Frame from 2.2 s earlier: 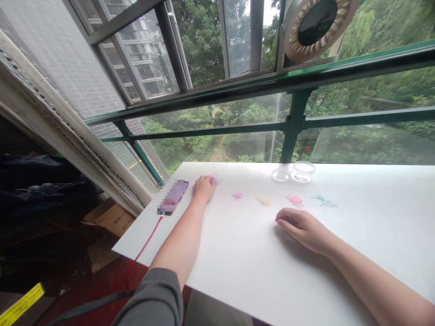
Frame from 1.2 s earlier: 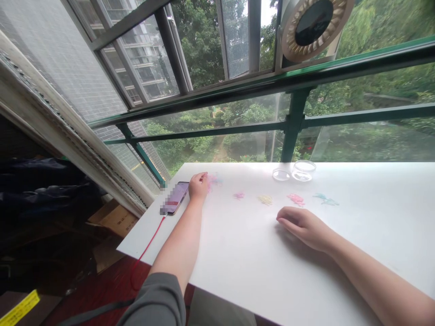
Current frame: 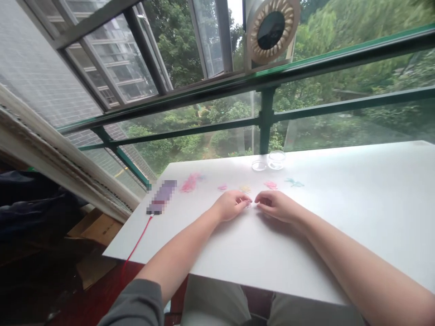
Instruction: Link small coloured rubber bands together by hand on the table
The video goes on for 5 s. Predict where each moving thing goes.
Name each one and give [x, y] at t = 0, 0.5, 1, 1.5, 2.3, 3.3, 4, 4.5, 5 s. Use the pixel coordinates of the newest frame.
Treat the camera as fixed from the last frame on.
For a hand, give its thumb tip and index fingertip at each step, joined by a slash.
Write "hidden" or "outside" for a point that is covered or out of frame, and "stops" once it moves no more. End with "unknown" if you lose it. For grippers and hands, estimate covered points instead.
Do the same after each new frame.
bunch of mixed-colour rubber bands: [246, 203] [252, 206] [253, 210] [255, 215] [255, 220] stops
left hand: [249, 203]/[252, 204] [246, 200]/[252, 196] [245, 207]/[256, 204] [242, 207]/[254, 204] [256, 209]/[258, 205] [254, 204]/[254, 205] [250, 207]/[248, 210] [246, 201]/[243, 205] [250, 205]/[249, 208]
right hand: [259, 206]/[257, 206] [268, 201]/[260, 202] [267, 209]/[257, 208] [267, 213]/[261, 214] [262, 206]/[262, 208] [261, 205]/[262, 206] [269, 208]/[268, 209] [265, 201]/[267, 204] [259, 205]/[260, 207]

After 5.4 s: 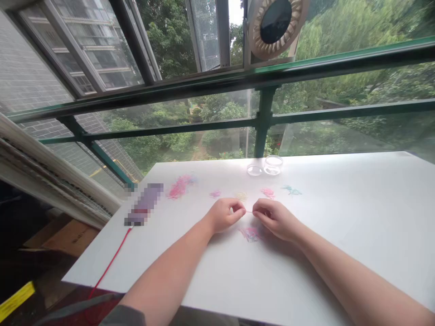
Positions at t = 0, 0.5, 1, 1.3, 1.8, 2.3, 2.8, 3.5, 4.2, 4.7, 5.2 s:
small pink rubber band: [249, 212] [248, 209] [252, 210] [272, 191] [272, 192] hidden hidden hidden hidden hidden hidden
left hand: [246, 213]/[245, 215] [241, 209]/[242, 214] [250, 211]/[248, 216] [239, 201]/[241, 205] [242, 206]/[242, 211] [243, 211]/[242, 216] [247, 234]/[249, 225] [244, 224]/[246, 225] [250, 222]/[250, 221] [248, 220]/[249, 222] [247, 218]/[247, 220]
right hand: [258, 214]/[257, 218] [258, 210]/[258, 215] [256, 211]/[254, 215] [275, 192]/[272, 194] [276, 192]/[274, 194] [294, 183]/[285, 180] [266, 216]/[260, 219] [265, 226]/[260, 227] [265, 218]/[264, 219] [262, 216]/[263, 218] [259, 221]/[256, 219]

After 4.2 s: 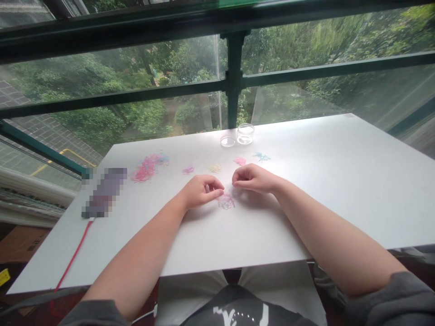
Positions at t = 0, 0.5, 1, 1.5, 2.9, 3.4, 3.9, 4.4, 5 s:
left hand: [223, 193]/[223, 192] [222, 191]/[223, 193] [221, 189]/[221, 191] [221, 188]/[221, 189] [222, 184]/[221, 187] [223, 187]/[222, 189] [215, 183]/[214, 185] [221, 186]/[219, 188] [223, 188]/[221, 186]

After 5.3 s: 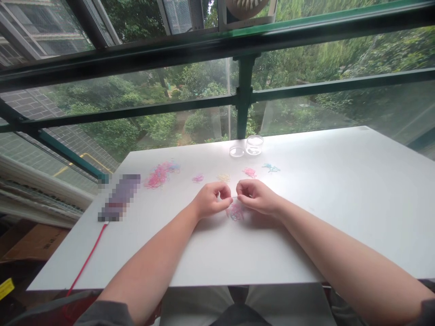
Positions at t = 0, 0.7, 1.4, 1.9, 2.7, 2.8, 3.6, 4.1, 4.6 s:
small purple rubber band: [235, 197] [234, 202] [234, 201] [233, 193] [232, 191] [229, 197] [193, 180] [196, 180] hidden
left hand: [230, 200]/[228, 201] [229, 204]/[227, 203] [230, 203]/[227, 203] [221, 198]/[217, 197] [221, 197]/[215, 197] [226, 200]/[221, 201] [192, 182]/[191, 183] [195, 182]/[194, 181] [193, 178]/[195, 179]
right hand: [240, 200]/[243, 199] [241, 203]/[244, 202] [240, 204]/[244, 202] [246, 196]/[250, 194] [245, 192]/[250, 192] [241, 196]/[245, 196] stops

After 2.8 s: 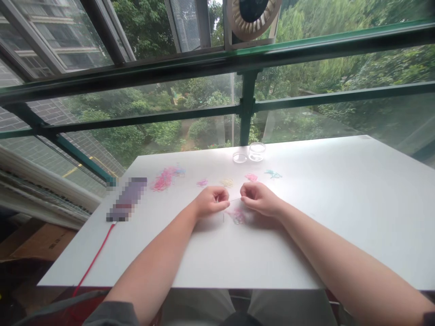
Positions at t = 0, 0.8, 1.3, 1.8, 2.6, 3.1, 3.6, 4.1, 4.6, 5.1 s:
small purple rubber band: [232, 201] [198, 185] [200, 184] hidden hidden hidden hidden hidden hidden hidden
left hand: [229, 204]/[225, 205] [197, 186]/[196, 187] [199, 186]/[198, 185] [197, 182]/[199, 184] [218, 202]/[220, 202] [226, 201]/[227, 204] [234, 210]/[232, 205] [233, 205]/[235, 206] stops
right hand: [244, 201]/[247, 201] [245, 199]/[247, 201] [245, 199]/[247, 202] [246, 199]/[247, 202] [251, 202]/[244, 205] [251, 206]/[249, 209] [243, 203]/[242, 206] [239, 206]/[239, 207] [242, 207]/[238, 205] [240, 202]/[240, 202]

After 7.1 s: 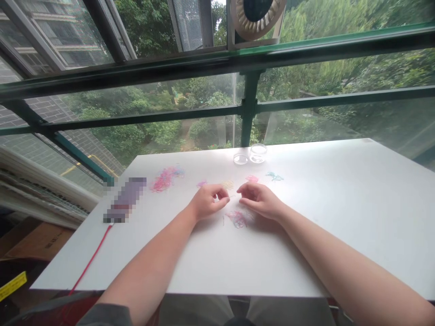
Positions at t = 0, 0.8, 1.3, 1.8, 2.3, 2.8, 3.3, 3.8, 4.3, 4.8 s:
small pale translucent rubber band: [234, 198] [235, 200] [235, 199] [238, 196] [238, 198] [237, 200] [238, 200] [238, 203] [236, 198] [266, 177]
left hand: [227, 199]/[227, 201] [229, 202]/[230, 203] [231, 203]/[231, 204] [228, 202]/[228, 204] [230, 203]/[230, 205] [230, 204]/[228, 205] [233, 204]/[232, 200] [233, 206]/[232, 204] [229, 199]/[227, 202] [227, 199]/[227, 201]
right hand: [241, 201]/[239, 196] [239, 200]/[238, 198] [240, 200]/[240, 202] [251, 196]/[253, 196] [246, 201]/[248, 202] [245, 201]/[248, 202] [243, 203]/[245, 204] [242, 204]/[243, 206] [247, 199]/[249, 200] [269, 179]/[266, 179]

